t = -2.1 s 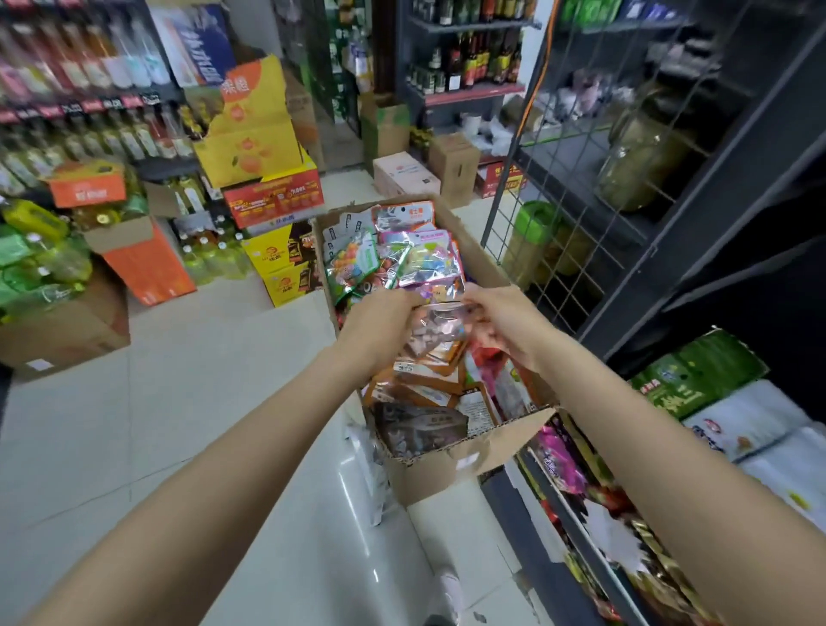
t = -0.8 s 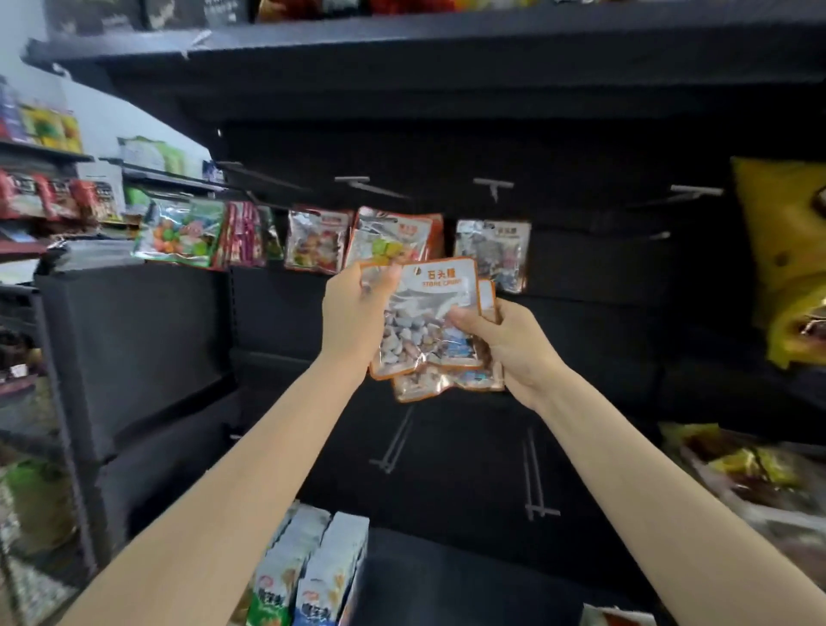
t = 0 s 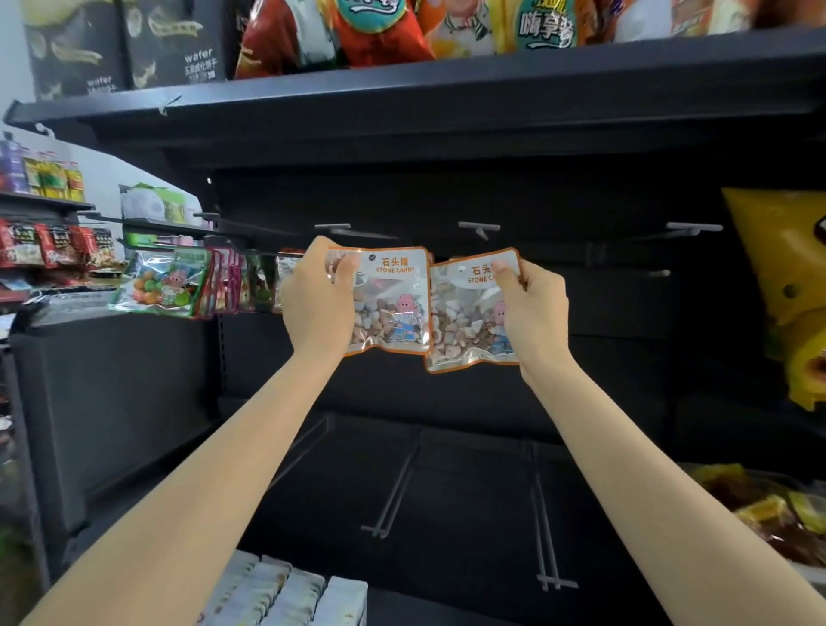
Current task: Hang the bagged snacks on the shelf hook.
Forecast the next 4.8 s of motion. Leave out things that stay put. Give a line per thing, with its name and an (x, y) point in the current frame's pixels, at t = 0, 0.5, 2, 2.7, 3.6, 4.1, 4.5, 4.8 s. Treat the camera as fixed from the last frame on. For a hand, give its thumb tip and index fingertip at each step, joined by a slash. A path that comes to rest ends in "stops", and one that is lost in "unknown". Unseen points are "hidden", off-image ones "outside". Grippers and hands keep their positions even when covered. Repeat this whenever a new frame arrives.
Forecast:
orange-edged stone candy bag: (378, 299) (400, 289) (466, 310) (471, 313) (484, 294) (496, 295) stops
left hand: (346, 246)/(342, 262) (387, 235)/(374, 247) (453, 250)/(445, 256) (456, 276)/(455, 251) (470, 305)/(469, 270) (332, 329)/(337, 319) outside outside
right hand: (499, 255)/(494, 284) (517, 260)/(501, 274) (496, 264)/(496, 263) (501, 275)/(493, 253) (503, 309)/(501, 261) (358, 326)/(350, 321) (1, 559)/outside outside

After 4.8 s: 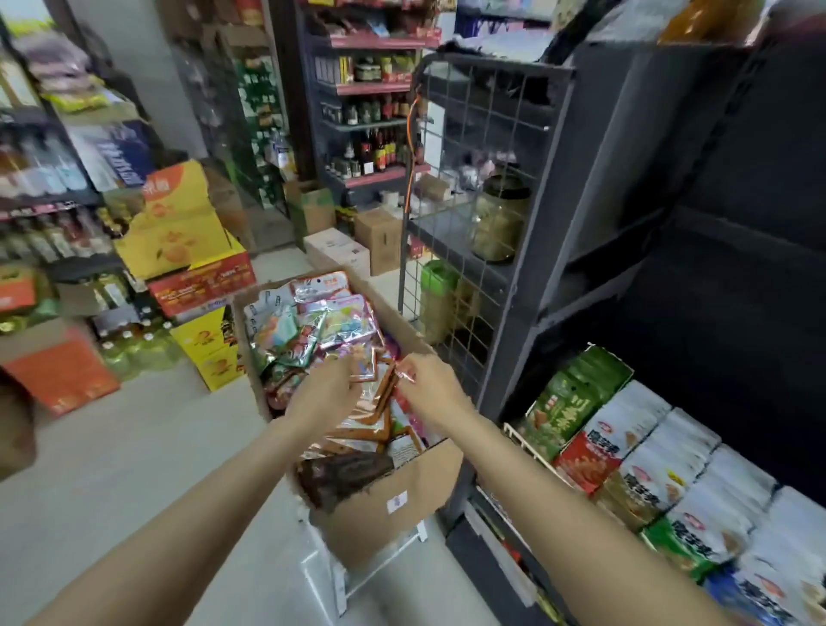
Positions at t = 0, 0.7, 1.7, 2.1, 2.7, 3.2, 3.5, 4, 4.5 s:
orange-edged bag of yellow and purple candy: (359, 360) (359, 360) (382, 372) (384, 356) (476, 280) outside outside outside hidden
red-edged jelly bean bag: hidden (287, 376) (294, 376) (324, 368) (436, 252) outside outside hidden hidden
left hand: (352, 382)/(353, 369) (343, 428)/(341, 366) (313, 388)/(314, 384) (308, 337)/(318, 342) (414, 210)/(419, 225) outside outside outside unknown
right hand: (397, 378)/(396, 386) (353, 374)/(370, 372) (405, 367)/(402, 370) (405, 352)/(406, 346) (467, 239)/(472, 296) outside outside unknown

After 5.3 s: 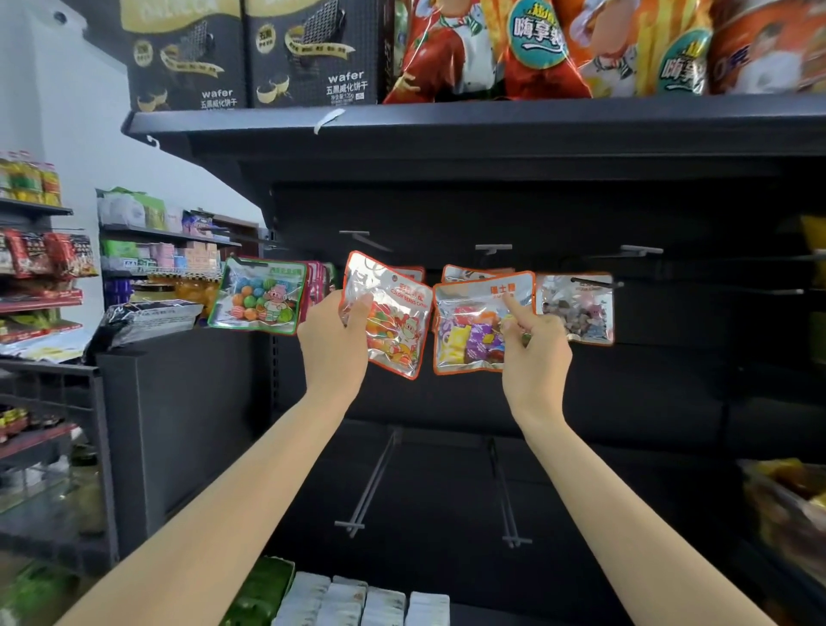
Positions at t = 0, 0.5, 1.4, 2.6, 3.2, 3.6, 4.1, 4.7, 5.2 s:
orange-edged bag of yellow and purple candy: (481, 323) (484, 318) (481, 304) stops
red-edged jelly bean bag: (386, 315) (385, 314) (349, 311) (366, 302) (390, 292) stops
left hand: (361, 289)/(363, 305) (361, 287)/(363, 305) (319, 288)/(331, 301) (350, 285)/(346, 253) (385, 302)/(382, 270) (368, 307)/(367, 292) (155, 469)/(169, 458) outside outside
right hand: (514, 318)/(517, 285) (515, 315)/(521, 282) (429, 315)/(429, 301) (388, 288)/(389, 252) (399, 323)/(407, 272) (382, 320)/(373, 294) (209, 439)/(196, 445) outside outside

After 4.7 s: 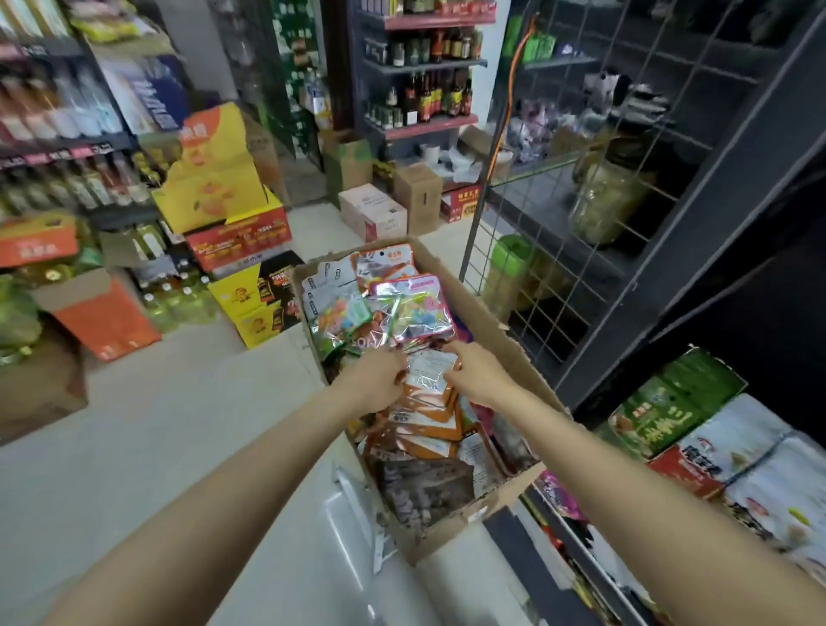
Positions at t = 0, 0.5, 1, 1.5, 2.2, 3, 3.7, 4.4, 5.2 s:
orange-edged stone candy bag: hidden hidden (429, 368) (527, 295) hidden hidden hidden hidden hidden
orange-edged stone candy bag: (430, 370) (430, 370) (424, 354) (526, 254) hidden hidden hidden hidden hidden
left hand: (398, 382)/(400, 371) (397, 405)/(409, 369) (394, 361)/(406, 337) (504, 271)/(498, 283) unknown
right hand: (442, 372)/(443, 346) (431, 420)/(428, 358) (453, 344)/(450, 352) (568, 264)/(563, 271) unknown

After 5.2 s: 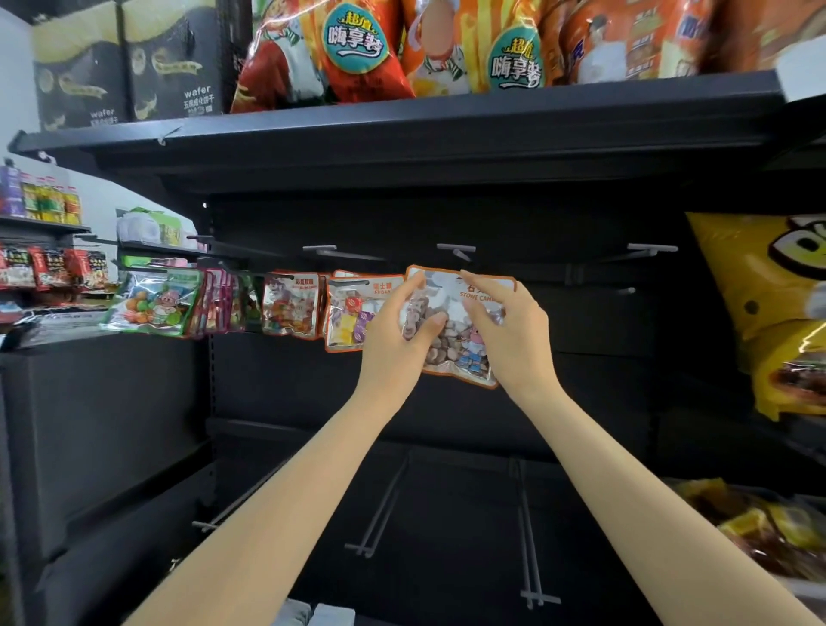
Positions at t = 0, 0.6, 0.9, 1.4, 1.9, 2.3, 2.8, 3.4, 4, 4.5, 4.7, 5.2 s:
orange-edged stone candy bag: (458, 327) (455, 333) (456, 327) (466, 312) (477, 314) stops
orange-edged stone candy bag: hidden hidden hidden hidden hidden hidden hidden outside outside outside (103, 392) (367, 351)
orange-edged stone candy bag: hidden hidden hidden hidden hidden hidden outside outside outside outside outside (265, 344)
left hand: (441, 314)/(422, 273) (436, 321)/(418, 281) (442, 315)/(423, 279) (454, 332)/(447, 286) (334, 350)/(333, 343) outside outside outside outside outside (85, 363)/(58, 388) (276, 296)/(276, 326)
right hand: (469, 294)/(466, 263) (465, 303)/(463, 266) (468, 300)/(469, 270) (470, 336)/(473, 277) (348, 349)/(337, 341) outside outside outside outside outside (120, 371)/(127, 356) (392, 327)/(387, 316)

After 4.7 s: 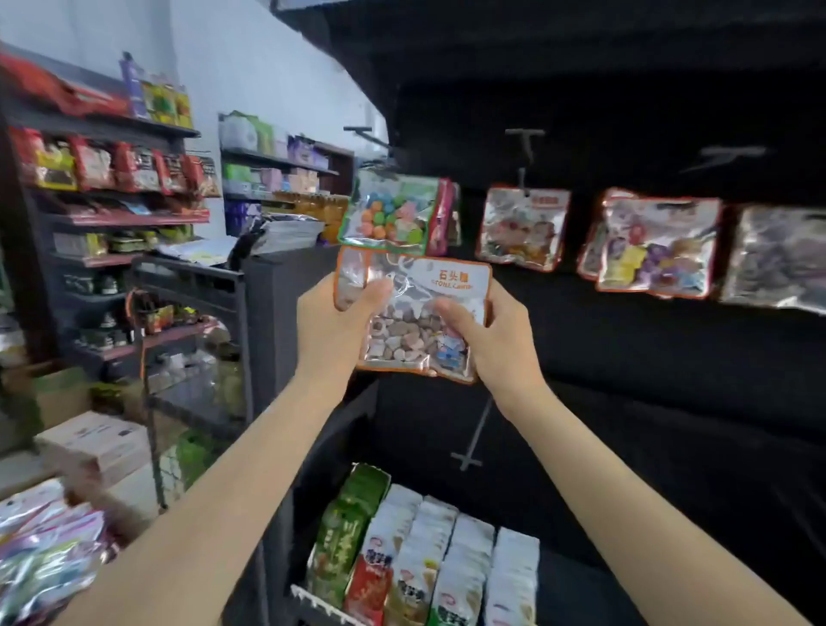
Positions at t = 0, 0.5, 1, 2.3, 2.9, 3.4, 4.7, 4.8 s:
orange-edged stone candy bag: (423, 316) (761, 299) outside (810, 259) hidden hidden hidden hidden
orange-edged stone candy bag: (351, 287) (672, 281) (751, 262) (788, 272) outside outside outside outside
left hand: (394, 281)/(380, 307) (678, 216)/(646, 257) (755, 221)/(704, 225) (788, 203)/(735, 233) outside outside (802, 283)/(803, 226) (804, 271)/(801, 227)
right hand: (446, 295)/(450, 278) (822, 271)/(809, 255) outside outside outside outside outside outside

